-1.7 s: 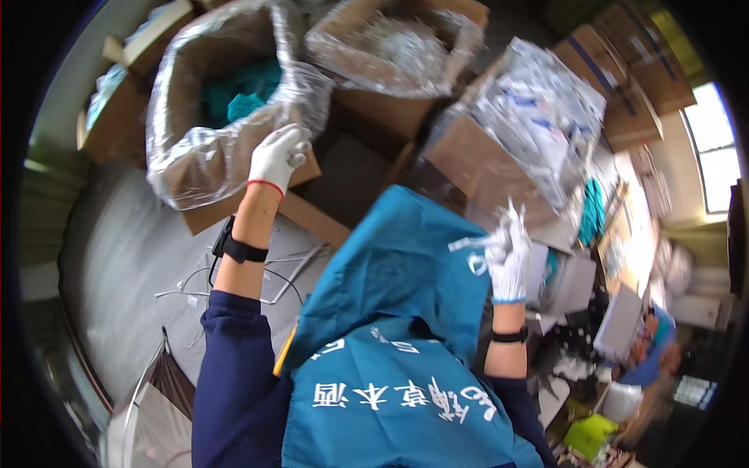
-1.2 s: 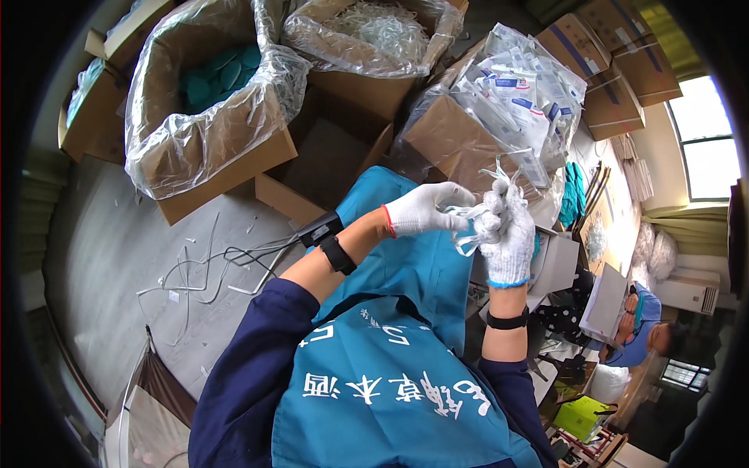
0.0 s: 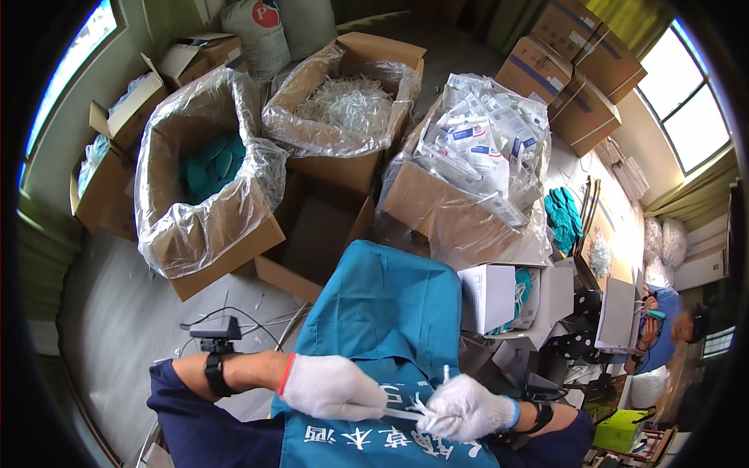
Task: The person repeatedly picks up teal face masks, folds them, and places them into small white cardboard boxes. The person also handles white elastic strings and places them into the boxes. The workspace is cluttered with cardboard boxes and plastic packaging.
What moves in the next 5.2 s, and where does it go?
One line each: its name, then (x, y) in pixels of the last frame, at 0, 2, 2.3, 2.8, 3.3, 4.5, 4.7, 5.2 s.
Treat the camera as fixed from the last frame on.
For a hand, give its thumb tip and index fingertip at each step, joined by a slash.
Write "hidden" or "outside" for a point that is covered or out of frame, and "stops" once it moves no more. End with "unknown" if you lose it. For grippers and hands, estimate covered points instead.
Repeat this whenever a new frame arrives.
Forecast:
bundle of white elastic strings: (426, 412) (486, 281) (438, 292) (425, 406) (450, 386) (392, 261) (376, 185) (352, 94)
left hand: (376, 416)/(365, 411) (433, 322)/(428, 335) (440, 322)/(426, 335) (397, 416)/(390, 412) (277, 281)/(283, 284) (391, 267)/(392, 266) (383, 193)/(390, 196) (371, 105)/(357, 96)
right hand: (424, 424)/(422, 427) (502, 238)/(493, 251) (435, 290)/(433, 285) (416, 421)/(428, 426) (446, 395)/(437, 390) (419, 280)/(400, 268) (438, 282)/(429, 269) (434, 287)/(434, 282)

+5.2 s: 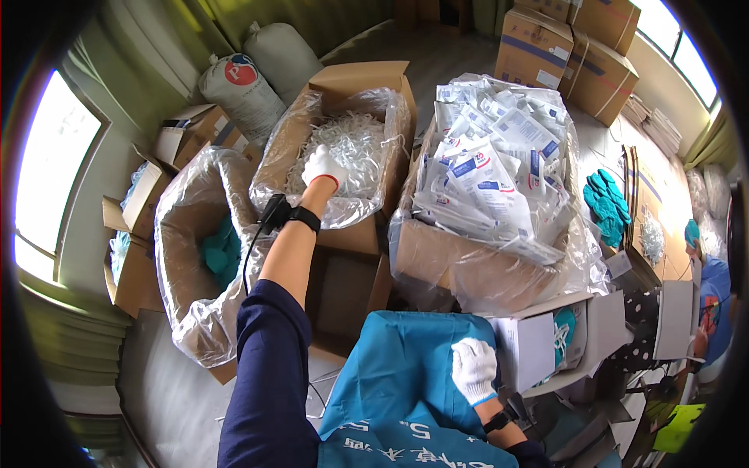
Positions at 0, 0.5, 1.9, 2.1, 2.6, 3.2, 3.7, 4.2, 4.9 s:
teal face mask: hidden hidden (555, 344) (552, 340) (555, 344) (539, 391) (494, 381) (479, 392) (422, 358)
left hand: (347, 159)/(331, 152) (373, 140)/(373, 137) (331, 367)/(333, 360) (338, 372)/(340, 365) (341, 370)/(343, 363) (476, 411)/(484, 391) (471, 398)/(477, 391) (452, 396)/(465, 391) (405, 376)/(409, 375)
right hand: (458, 353)/(457, 348) (459, 341)/(457, 337) (570, 341)/(575, 334) (556, 356)/(563, 350) (558, 355)/(564, 349) (549, 404)/(550, 401) (506, 400)/(514, 381) (504, 396)/(504, 389) (576, 330)/(583, 327)

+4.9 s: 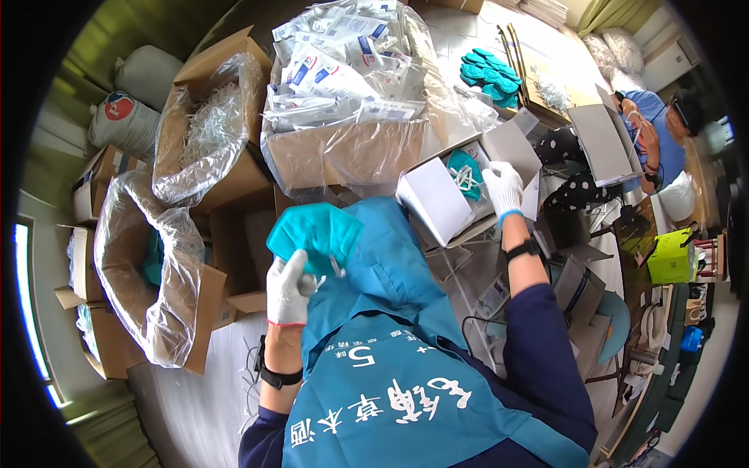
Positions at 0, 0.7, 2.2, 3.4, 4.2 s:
teal face mask: (314, 236) (317, 257) (274, 183) (325, 230) (319, 224)
teal face mask: (465, 174) (482, 160) (282, 216) (327, 238) (337, 241)
left hand: (299, 254)/(304, 253) (303, 272)/(309, 271) (292, 226)/(285, 208) (293, 216)/(294, 230) (296, 226)/(312, 238)
right hand: (479, 172)/(488, 168) (500, 144)/(495, 141) (324, 219)/(333, 206) (322, 267)/(319, 260) (364, 229)/(343, 253)

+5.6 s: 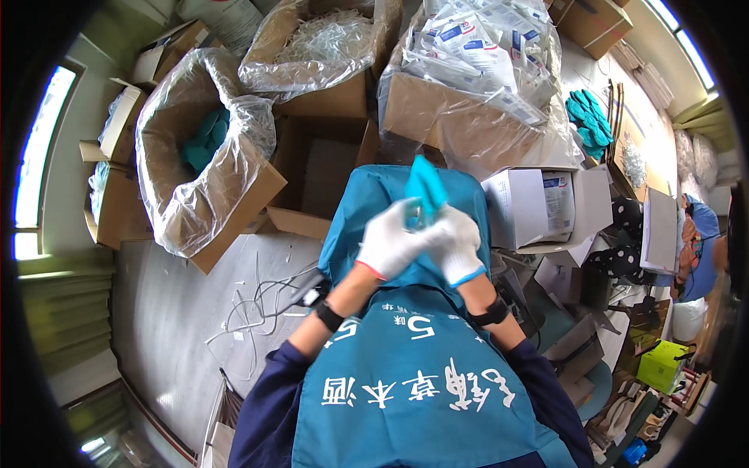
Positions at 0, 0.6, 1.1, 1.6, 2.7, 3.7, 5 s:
teal face mask: (421, 187) (432, 190) (435, 197) (447, 229) (175, 149) (327, 246) (379, 186)
teal face mask: (427, 190) (453, 198) (442, 202) (453, 233) hidden hidden hidden
white elastic mask straps: hidden hidden hidden (349, 195) hidden (390, 306) (368, 245)
left hand: (423, 214)/(412, 203) (426, 200)/(432, 209) (414, 181)/(407, 184) (332, 150)/(335, 152) (188, 138)/(211, 142) (387, 306)/(389, 324) (352, 252)/(347, 240)
right hand: (421, 220)/(433, 217) (438, 214)/(437, 197) (419, 211)/(423, 208) (433, 246)/(429, 246) (428, 241)/(427, 257) (299, 187)/(294, 198) (399, 195)/(401, 197)

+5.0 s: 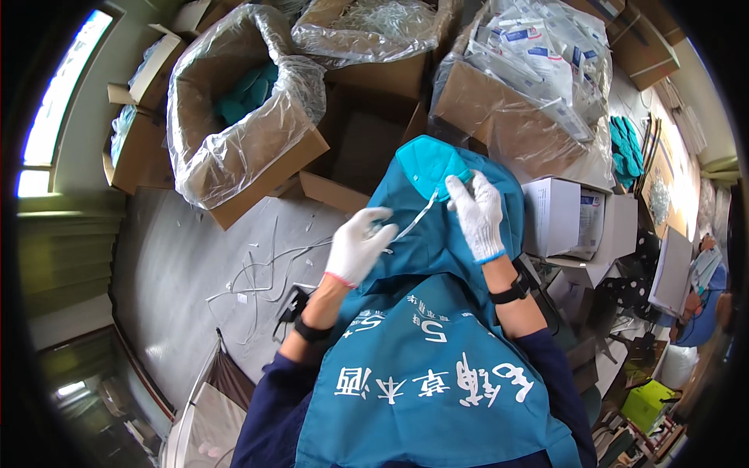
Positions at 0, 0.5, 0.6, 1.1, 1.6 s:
teal face mask: (431, 167) (419, 179) (413, 189) (433, 191) (431, 224)
white elastic mask straps: (410, 225) (414, 227) (411, 235) (416, 234) (375, 203)
left hand: (393, 229)/(388, 216) (419, 199)/(424, 202) (417, 197)/(422, 204) (417, 201)/(424, 207) (354, 167)/(348, 179)
right hand: (450, 180)/(451, 183) (447, 187)/(443, 202) (440, 190)/(434, 217) (449, 186)/(434, 197) (410, 242)/(404, 240)

